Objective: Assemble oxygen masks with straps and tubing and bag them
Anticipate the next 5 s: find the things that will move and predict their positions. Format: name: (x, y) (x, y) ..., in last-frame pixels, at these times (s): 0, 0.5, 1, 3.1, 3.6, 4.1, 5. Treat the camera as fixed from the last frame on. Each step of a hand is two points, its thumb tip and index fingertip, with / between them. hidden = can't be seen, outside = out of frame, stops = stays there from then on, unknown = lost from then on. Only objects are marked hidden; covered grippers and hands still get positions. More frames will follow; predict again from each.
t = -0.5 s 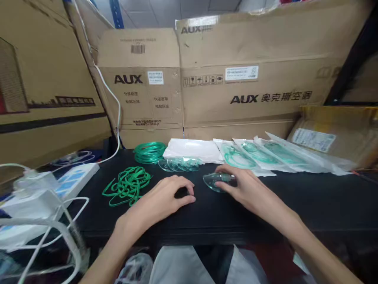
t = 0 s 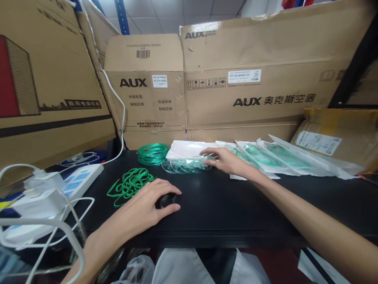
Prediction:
coil of green tubing: hidden hidden hidden hidden hidden (275, 151) (301, 149)
white and clear pouch: (308, 157) (308, 157) (308, 157) (301, 154) (291, 153) (277, 152) (200, 145)
left hand: (179, 206)/(181, 195) (176, 206)/(180, 193) (175, 195)/(178, 183) (257, 220)/(261, 221) (257, 221)/(262, 222) (227, 138)/(222, 147) (178, 136)/(174, 138)
right hand: (205, 161)/(200, 156) (203, 165)/(197, 160) (202, 163)/(196, 160) (325, 161)/(320, 164) unknown

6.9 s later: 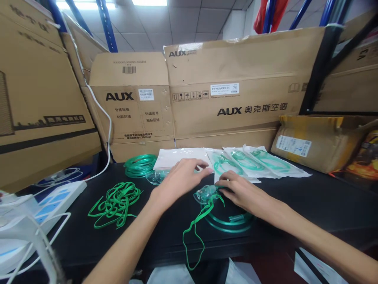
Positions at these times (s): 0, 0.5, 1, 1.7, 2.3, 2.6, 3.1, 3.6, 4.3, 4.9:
clear oxygen mask: (206, 194) (206, 195) (200, 202) (206, 208) (188, 189) (190, 208) hidden hidden (186, 208) (186, 208)
coil of green tubing: (229, 211) (225, 216) (225, 219) (228, 217) (226, 211) (225, 211) (227, 211) (236, 207) (227, 184) (221, 180)
green elastic strap: (194, 235) (196, 242) (180, 246) (180, 273) (181, 176) hidden hidden hidden hidden (171, 202)
left hand: (211, 168)/(209, 166) (208, 177)/(214, 193) (216, 188)/(215, 204) (206, 209)/(201, 209) (194, 168)/(192, 172) (192, 186)/(192, 189) (201, 195)/(201, 198) (206, 186)/(206, 181) (211, 171)/(210, 176) (206, 166)/(205, 168)
right hand: (221, 189)/(214, 188) (221, 191)/(218, 196) (216, 193)/(220, 198) (220, 199)/(213, 205) (213, 194)/(211, 195) (217, 190)/(212, 187) (237, 193)/(242, 194) (238, 178)/(234, 174) (240, 167)/(237, 162) (236, 172)/(238, 168)

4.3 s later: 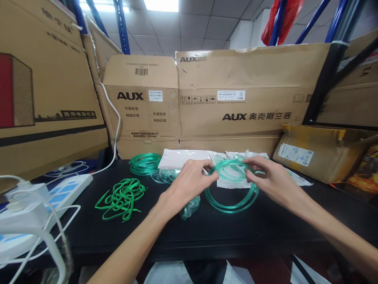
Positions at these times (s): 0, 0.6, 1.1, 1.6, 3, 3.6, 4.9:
clear oxygen mask: (191, 207) (191, 207) (191, 207) (191, 207) (214, 184) (217, 186) (223, 198)
coil of green tubing: (232, 186) (226, 182) (157, 146) (144, 159) stops
green elastic strap: hidden (180, 198) (180, 198) (180, 198) (195, 191) (216, 203) (224, 228)
left hand: (216, 173)/(215, 177) (211, 167)/(210, 169) (147, 138)/(149, 137) (137, 149)/(132, 150) (197, 185)/(197, 195) (217, 197)/(218, 196) (213, 196)/(215, 199)
right hand: (244, 171)/(240, 166) (240, 175)/(242, 172) (226, 161)/(219, 162) (224, 166)/(216, 169) (214, 192)/(211, 184) (218, 192)/(213, 178) (218, 206)/(212, 192)

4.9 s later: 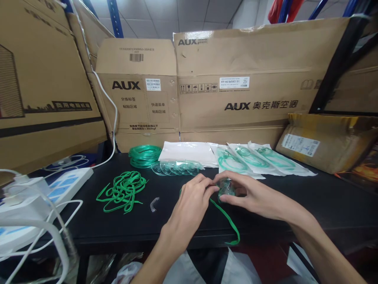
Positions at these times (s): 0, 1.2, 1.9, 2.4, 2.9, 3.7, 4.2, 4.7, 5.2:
clear oxygen mask: (226, 189) (222, 193) (243, 181) (253, 172) (219, 185) (211, 187) (206, 181) (210, 179) (212, 183)
green elastic strap: (227, 219) (207, 187) (237, 208) (215, 187) (149, 167) (120, 190) stops
metal nose clip: hidden hidden hidden hidden hidden hidden (202, 177) (203, 179) (207, 183)
left hand: (215, 187)/(217, 190) (167, 148)/(170, 150) (241, 225)/(211, 160) (221, 202)/(214, 208) (138, 157)/(144, 157) (174, 171)/(176, 180) (206, 178)/(211, 186) (204, 175)/(211, 174) (209, 182)/(214, 175)
right hand: (221, 197)/(214, 184) (218, 202)/(210, 198) (242, 189)/(228, 169) (253, 174)/(239, 159) (218, 193)/(206, 177) (205, 198)/(200, 180) (207, 179)/(199, 170) (209, 180)/(202, 168) (211, 181)/(204, 172)

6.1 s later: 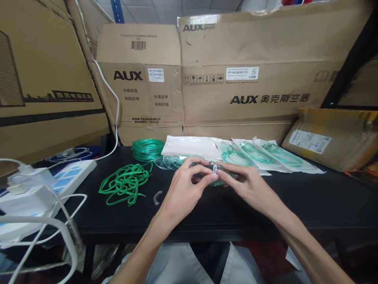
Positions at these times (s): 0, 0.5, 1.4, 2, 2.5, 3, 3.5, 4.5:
clear oxygen mask: (219, 176) (221, 178) (218, 177) (220, 177) (219, 179) (219, 180) (225, 158) (202, 162)
metal nose clip: (214, 170) (217, 172) (207, 174) (207, 176) (181, 188) (159, 198) stops
left hand: (216, 174)/(217, 177) (219, 179)/(218, 180) (211, 182)/(215, 163) (211, 184)/(215, 168) (194, 178)/(196, 173) (164, 204)/(168, 190) (184, 168)/(186, 160) (191, 160)/(192, 155)
right hand: (217, 172)/(209, 162) (217, 172)/(208, 165) (215, 186)/(211, 175) (217, 182)/(211, 173) (218, 183)/(214, 174) (217, 184)/(214, 175) (222, 162)/(222, 154) (205, 164)/(199, 156)

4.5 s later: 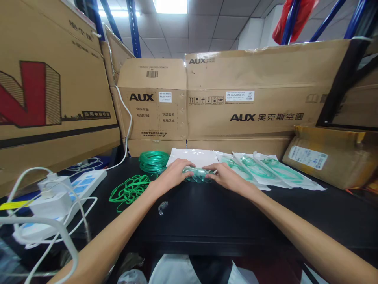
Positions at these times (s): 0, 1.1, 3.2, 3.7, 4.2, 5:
white and clear pouch: (258, 169) (258, 170) (240, 164) (193, 159) (200, 159) (198, 159)
oxygen mask with green strap and tubing: hidden hidden (243, 166) (248, 170) (254, 174) (233, 209)
left hand: (195, 173)/(196, 167) (235, 211)/(240, 202) (204, 146)/(204, 154) (174, 145)/(170, 144) (190, 163)/(190, 161) (203, 164)/(201, 157)
right hand: (207, 176)/(201, 169) (275, 181)/(273, 178) (261, 165)/(263, 170) unknown

